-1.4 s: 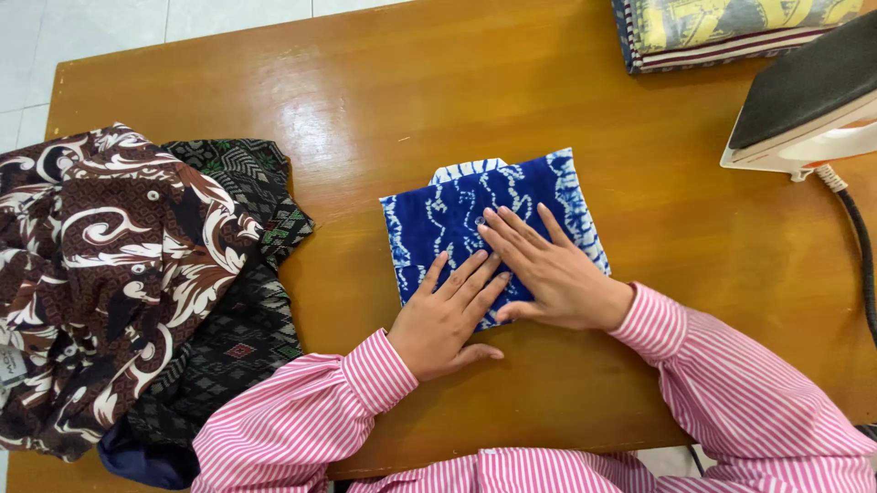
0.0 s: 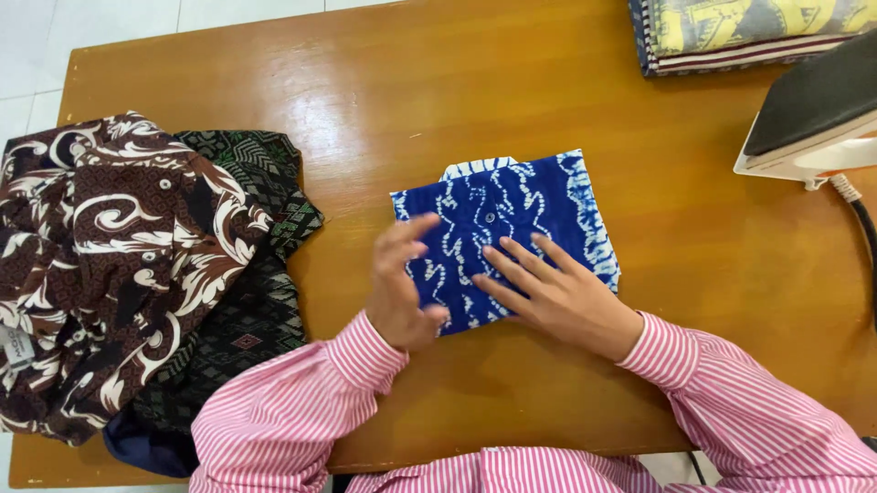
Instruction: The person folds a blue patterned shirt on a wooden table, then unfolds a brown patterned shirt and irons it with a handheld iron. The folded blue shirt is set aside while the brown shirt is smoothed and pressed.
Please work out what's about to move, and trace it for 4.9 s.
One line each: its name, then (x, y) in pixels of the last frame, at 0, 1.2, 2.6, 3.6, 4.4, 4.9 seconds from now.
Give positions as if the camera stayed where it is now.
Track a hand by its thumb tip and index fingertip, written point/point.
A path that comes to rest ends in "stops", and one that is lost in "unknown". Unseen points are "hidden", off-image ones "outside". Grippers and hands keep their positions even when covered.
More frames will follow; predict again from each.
blue and white patterned shirt: (504, 241) (566, 30) (551, 2) (544, 6) stops
brown batik shirt: (121, 267) (121, 267) (121, 267) (120, 236) (369, 174) (509, 115)
left hand: (448, 320)/(429, 249) (467, 14)/(434, 3) (453, 31)/(424, 5) (260, 182)/(244, 162) (472, 330)/(500, 305) (346, 224)/(367, 208)
right hand: (501, 316)/(481, 272) (677, 1)/outside (534, 58)/(555, 22) (420, 204)/(409, 138) (418, 199)/(425, 120) (617, 1)/outside

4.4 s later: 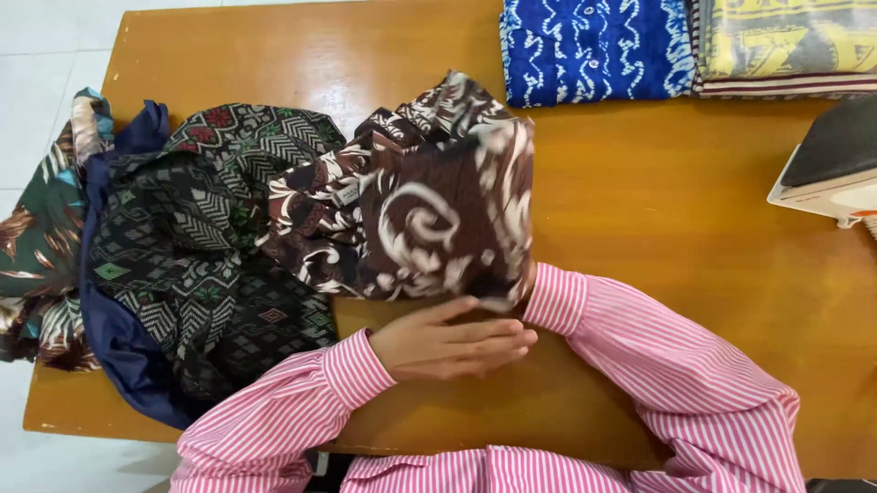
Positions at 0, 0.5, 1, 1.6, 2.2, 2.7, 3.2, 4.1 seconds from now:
brown batik shirt: (418, 205) (566, 162) (511, 202) (502, 234) (509, 243) (481, 253) (519, 254) (491, 244)
left hand: (495, 365)/(529, 345) (373, 240)/(395, 226) (248, 217)/(264, 218) (380, 253)/(359, 188) (314, 178)/(319, 187) (292, 163)/(295, 176) (265, 210)/(292, 192) (278, 206)/(305, 192)
right hand: (455, 229)/(473, 151) (689, 61)/(709, 49) unknown

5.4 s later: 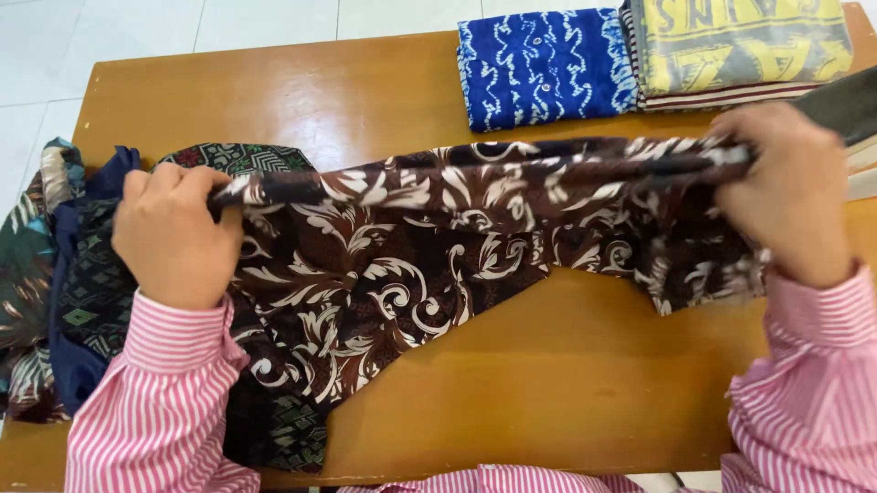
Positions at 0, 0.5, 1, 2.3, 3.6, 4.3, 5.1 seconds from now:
brown batik shirt: (438, 240) (446, 41) (482, 225) (484, 269) (485, 273) (484, 268) (487, 279)
pile of dark green, navy and teal clothes: (89, 281) (89, 281) (89, 281) (89, 281) (114, 238) (124, 199) (137, 246)
left hand: (232, 196)/(225, 183) (133, 28)/outside (232, 410)/(254, 361) (297, 178)/(285, 160) (86, 249)/(32, 252) (176, 228)/(99, 215) (377, 147)/(325, 90)

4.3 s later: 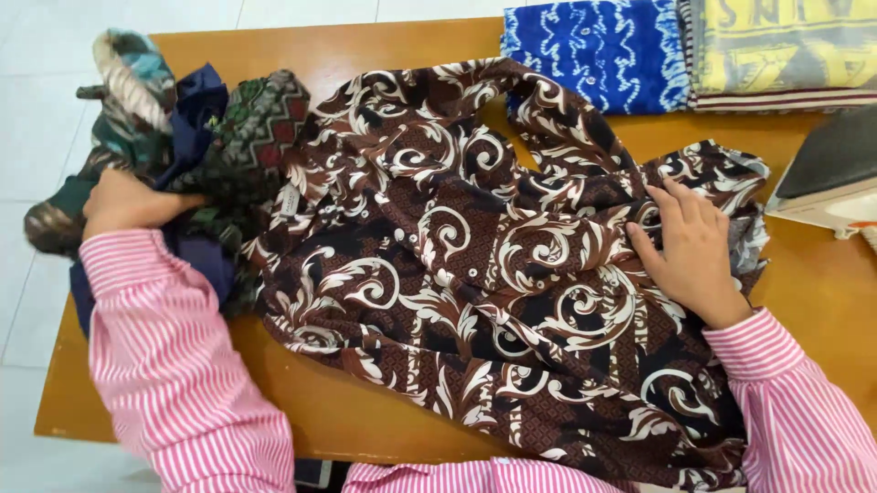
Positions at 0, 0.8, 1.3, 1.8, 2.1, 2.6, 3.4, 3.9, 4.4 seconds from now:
brown batik shirt: (507, 267) (510, 278) (528, 287) (501, 240) (510, 258) (518, 272) (500, 264) (509, 244) (510, 255)
pile of dark green, navy and teal clothes: (164, 171) (332, 160) stops
left hand: (209, 203)/(136, 185) (412, 137)/(365, 77) (323, 125)/(315, 138) (301, 88)/(235, 41) (336, 147)/(313, 100) (368, 236)/(357, 201) (391, 60)/(386, 74) outside (332, 64)/(310, 34)
right hand: (630, 228)/(649, 189) (642, 185)/(651, 144) (721, 154)/(721, 154) (693, 78)/outside (643, 199)/(653, 146) (665, 293)/(696, 249) (605, 133)/(608, 88) (680, 95)/(670, 82) (661, 148)/(681, 126)

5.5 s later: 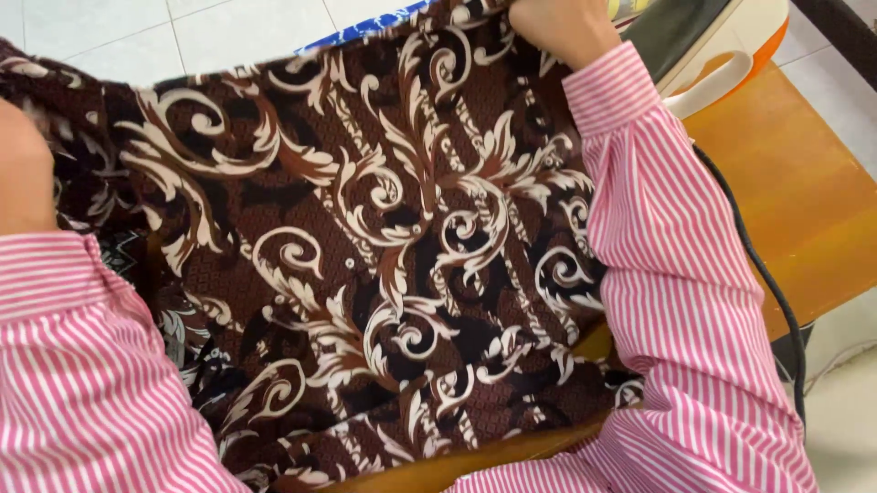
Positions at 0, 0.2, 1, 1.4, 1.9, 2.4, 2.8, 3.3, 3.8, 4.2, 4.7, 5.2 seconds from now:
brown batik shirt: (384, 253) (390, 252) (399, 261) (403, 262) (404, 264) (404, 262) (403, 262) (407, 263) (404, 261) (407, 298) (418, 291) (421, 285)
white and orange iron: (713, 52) (713, 52) (713, 52) (713, 52) (713, 52) (713, 52) (713, 52) (666, 70) (598, 75) (374, 233) (364, 204) (390, 197)
right hand: (509, 53)/(505, 36) (476, 48)/(486, 32) (459, 202)/(464, 153) (482, 231)/(469, 170) (497, 256)/(492, 187) (520, 214)/(523, 173) (730, 57)/(775, 35) (769, 58)/(705, 74) (642, 64)/(678, 68) (392, 216)/(436, 170) (350, 188)/(409, 161) (397, 140)/(445, 152)

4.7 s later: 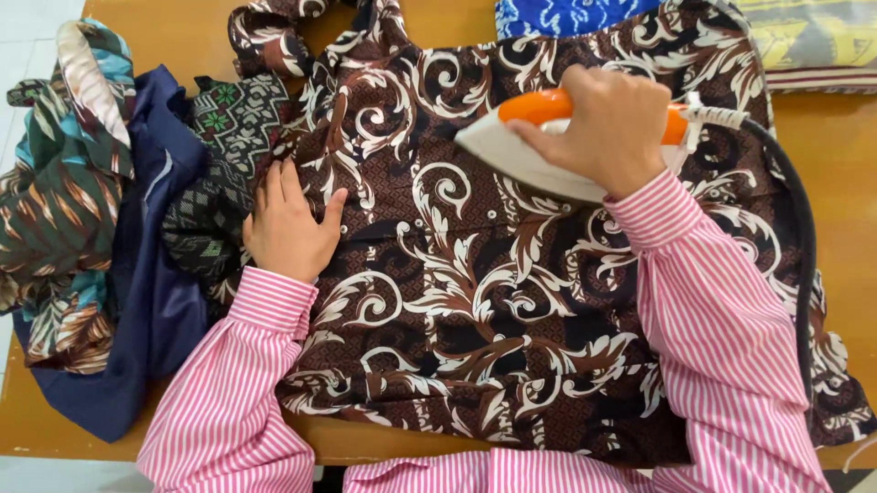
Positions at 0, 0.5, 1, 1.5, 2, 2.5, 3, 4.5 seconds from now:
brown batik shirt: (521, 253) (525, 249) (522, 244) (519, 250) (518, 249) (529, 243) (525, 239) (490, 259)
white and orange iron: (562, 144) (597, 145) (630, 139) (454, 154) (471, 152) (496, 138) (501, 129) (423, 135)
left hand: (342, 192)/(287, 163) (344, 199)/(302, 162) (340, 204)/(306, 159) (343, 202)/(307, 158) (316, 158)/(295, 139) (311, 95)/(297, 93) (273, 75)/(266, 67) (313, 203)/(261, 185)
right hand: (504, 122)/(578, 115) (572, 87)/(619, 118) (614, 80)/(654, 110) (397, 123)/(447, 126) (412, 117)/(469, 132) (443, 86)/(494, 109) (449, 71)/(494, 101) (344, 96)/(409, 111)

